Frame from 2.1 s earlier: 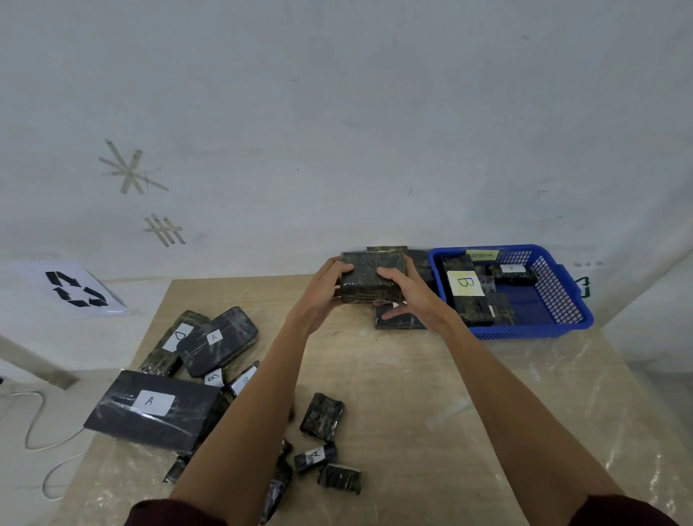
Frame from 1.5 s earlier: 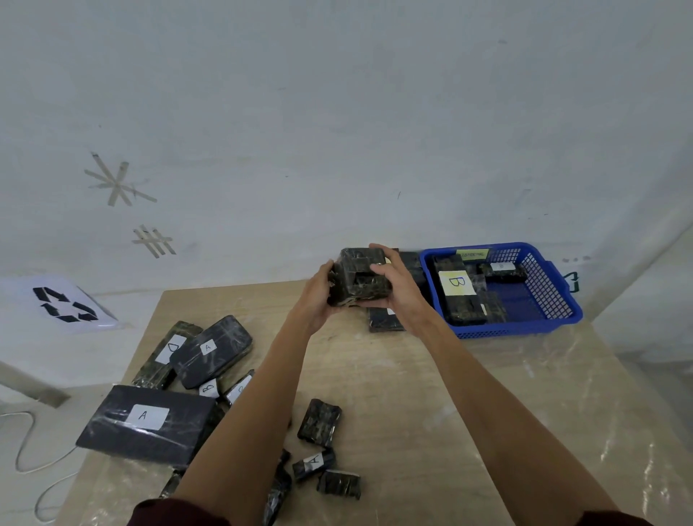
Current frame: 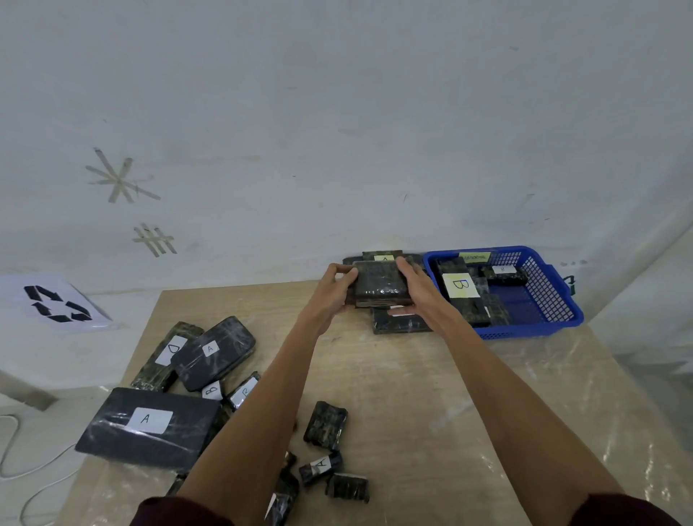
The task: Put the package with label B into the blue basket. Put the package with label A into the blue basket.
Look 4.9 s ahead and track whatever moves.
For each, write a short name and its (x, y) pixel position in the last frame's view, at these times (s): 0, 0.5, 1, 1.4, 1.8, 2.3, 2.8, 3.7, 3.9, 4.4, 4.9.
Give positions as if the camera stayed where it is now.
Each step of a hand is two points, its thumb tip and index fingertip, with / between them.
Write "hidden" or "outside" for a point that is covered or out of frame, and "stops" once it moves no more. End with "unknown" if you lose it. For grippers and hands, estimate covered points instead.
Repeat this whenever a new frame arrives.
black wrapped box with white B label: (380, 283) (385, 290) (417, 299) (469, 277) (491, 276) (525, 271) (524, 289) (512, 289) (512, 289) (522, 280) (518, 286)
left hand: (354, 270)/(354, 274) (366, 268)/(367, 268) (392, 272)/(395, 270) (464, 266)/(450, 274) (485, 252)/(474, 273) (502, 254)/(491, 275) (448, 283)/(437, 273) (433, 285)/(429, 271) (433, 286)/(430, 272) (437, 292)/(438, 281) (363, 367)/(367, 362)
right hand: (395, 258)/(395, 264) (403, 275)/(391, 289) (432, 280)/(426, 308) (492, 267)/(474, 310) (520, 243)/(499, 269) (537, 256)/(528, 268) (534, 276)/(546, 287) (511, 285)/(531, 298) (511, 284)/(531, 297) (523, 290)/(527, 296) (418, 354)/(420, 356)

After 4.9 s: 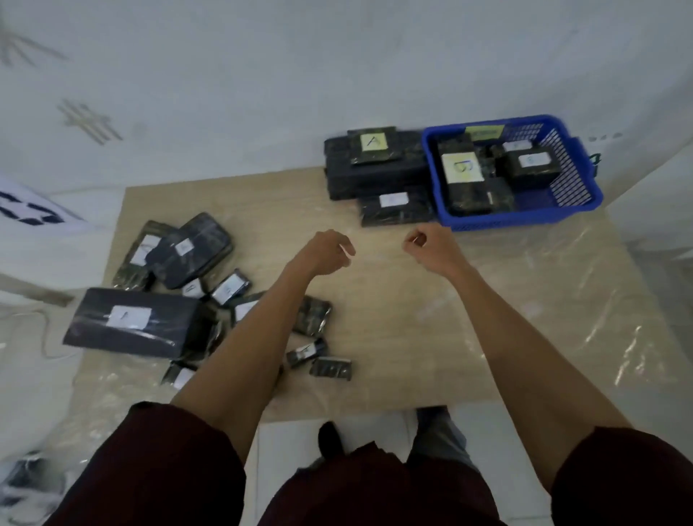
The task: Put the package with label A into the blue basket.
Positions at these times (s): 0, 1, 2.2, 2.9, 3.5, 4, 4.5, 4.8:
small black package with yellow A label: (313, 316) (314, 300) (393, 218) (392, 204) (389, 205) (392, 218) (383, 213) (384, 207)
left hand: (345, 261)/(350, 257) (296, 325)/(300, 309) (378, 216)/(371, 194) (381, 210)/(378, 182) (379, 210)/(375, 178) (370, 197)/(390, 205) (367, 198)/(377, 207) (367, 195)/(374, 200)
right hand: (405, 247)/(407, 248) (324, 316)/(330, 293) (404, 219)/(403, 193) (402, 208)/(401, 177) (409, 180)/(400, 187) (408, 196)/(396, 207) (394, 195)/(389, 207) (395, 190)/(390, 201)

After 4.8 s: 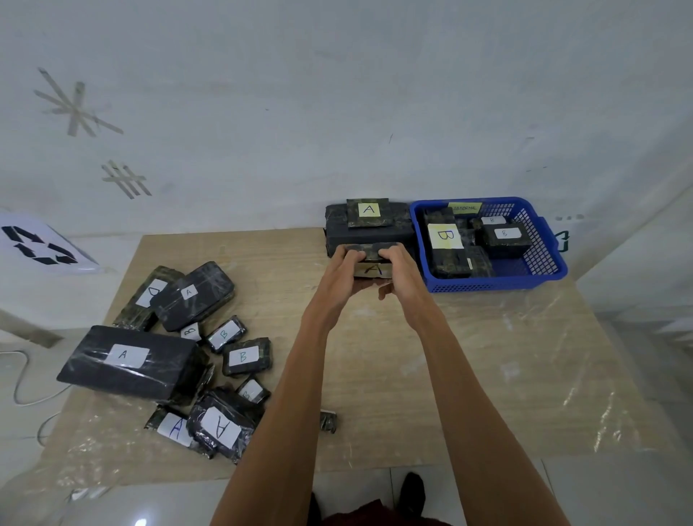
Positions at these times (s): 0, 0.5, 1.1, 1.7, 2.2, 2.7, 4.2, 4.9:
small black package with yellow A label: (372, 266) (370, 257) (376, 258) (373, 257) (373, 257) (377, 257) (377, 248) (386, 253)
left hand: (358, 255)/(364, 260) (362, 257)/(359, 243) (367, 263)/(359, 233) (366, 264)/(360, 234) (365, 265)/(358, 234) (363, 243)/(370, 245) (367, 246)/(374, 242) (376, 253)/(373, 248)
right hand: (382, 253)/(377, 262) (384, 244)/(372, 249) (384, 264)/(391, 232) (381, 260)/(385, 234) (383, 251)/(386, 234) (388, 244)/(384, 234) (388, 245)/(382, 231) (370, 271)/(385, 237)

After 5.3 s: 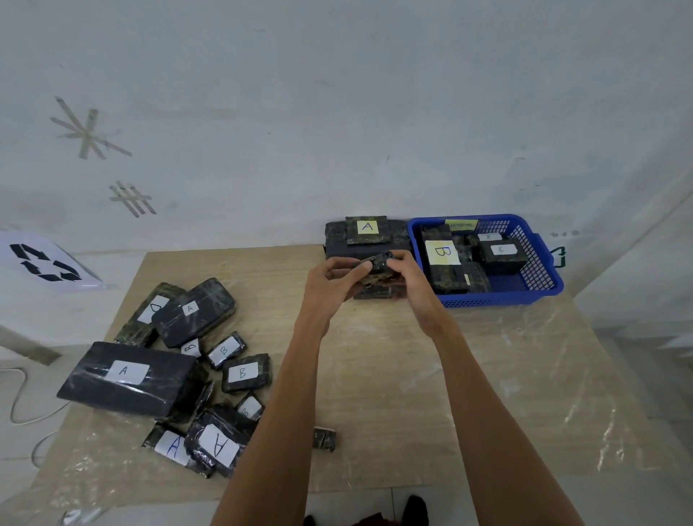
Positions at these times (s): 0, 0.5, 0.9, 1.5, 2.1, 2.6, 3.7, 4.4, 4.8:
small black package with yellow A label: (378, 267) (380, 265) (378, 263) (375, 264) (376, 262) (377, 264) (401, 274) (461, 266) (468, 257)
left hand: (369, 264)/(362, 265) (368, 254)/(368, 259) (369, 255)/(368, 259) (355, 257)/(366, 261) (359, 255)/(358, 257) (363, 249)/(361, 251) (387, 261)/(383, 261) (443, 266)/(429, 245) (453, 261)/(440, 248)
right hand: (386, 260)/(381, 264) (388, 256)/(376, 262) (387, 255)/(373, 261) (382, 282)/(389, 258) (384, 260)/(386, 244) (373, 266)/(377, 250) (410, 265)/(398, 268) (467, 270)/(456, 251) (474, 259)/(478, 250)

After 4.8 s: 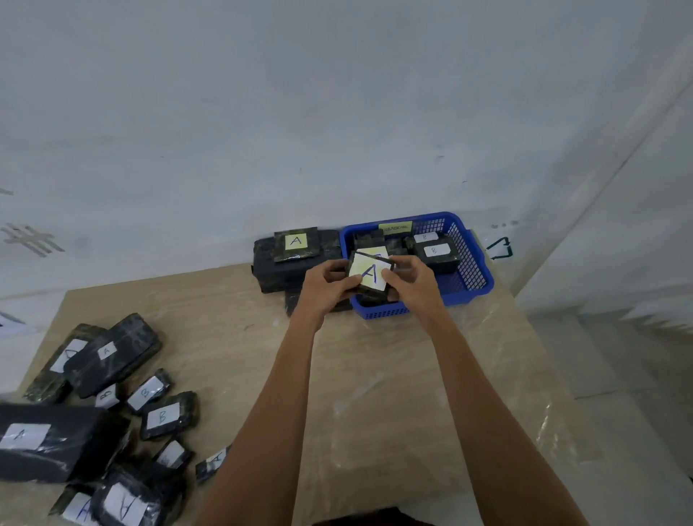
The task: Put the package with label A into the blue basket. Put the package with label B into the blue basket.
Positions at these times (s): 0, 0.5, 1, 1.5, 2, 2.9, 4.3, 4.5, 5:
small black package with yellow A label: (371, 273) (437, 256) (443, 289) (436, 293) (437, 292) stops
flat black package with white B label: (169, 415) (169, 415) (169, 415) (169, 415) (169, 415) (169, 415) (191, 378) (210, 354) (257, 303)
left hand: (360, 278)/(349, 264) (363, 270)/(356, 263) (347, 282)/(341, 279) (347, 281)/(342, 278) (347, 280)/(345, 276) (311, 299)/(313, 299) (170, 362)/(172, 373) (192, 345)/(195, 338) (246, 296)/(246, 283)
right hand: (384, 272)/(390, 261) (449, 255)/(452, 239) (454, 286)/(453, 274) (448, 290)/(445, 278) (447, 290)/(448, 278) (397, 269)/(403, 274) (204, 371)/(206, 360) (224, 348)/(222, 336) (263, 304)/(263, 279)

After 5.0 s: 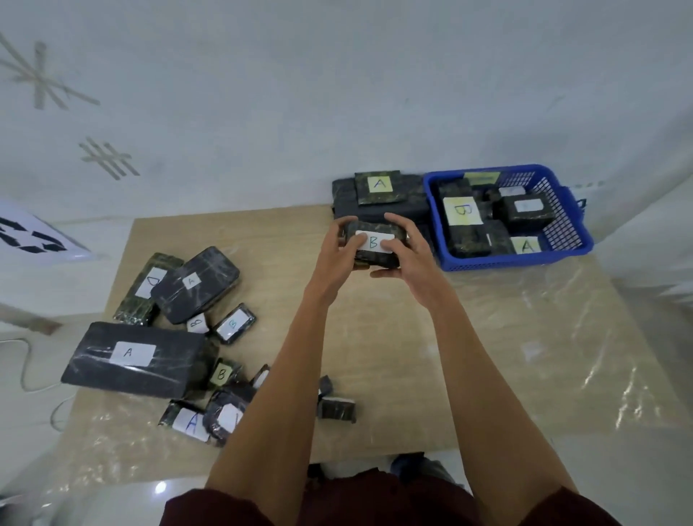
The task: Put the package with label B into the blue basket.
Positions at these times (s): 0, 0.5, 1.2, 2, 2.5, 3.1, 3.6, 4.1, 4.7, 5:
flat black package with white B label: (375, 243) (418, 226) (404, 210) (383, 200) (388, 195) (392, 187) (388, 192) (389, 195) (384, 191) (385, 191)
left hand: (362, 236)/(359, 221) (407, 223)/(400, 204) (395, 209)/(386, 185) (373, 196)/(374, 196) (379, 192)/(379, 190) (383, 183)/(384, 179) (381, 197)/(378, 163) (381, 191)/(376, 175) (372, 189)/(371, 174) (372, 189)/(370, 174)
right hand: (382, 244)/(381, 219) (423, 227)/(424, 203) (411, 208)/(417, 178) (393, 198)/(387, 189) (399, 192)/(393, 178) (405, 185)/(397, 172) (414, 181)/(398, 173) (406, 187)/(400, 162) (396, 186)/(391, 166) (397, 186)/(390, 164)

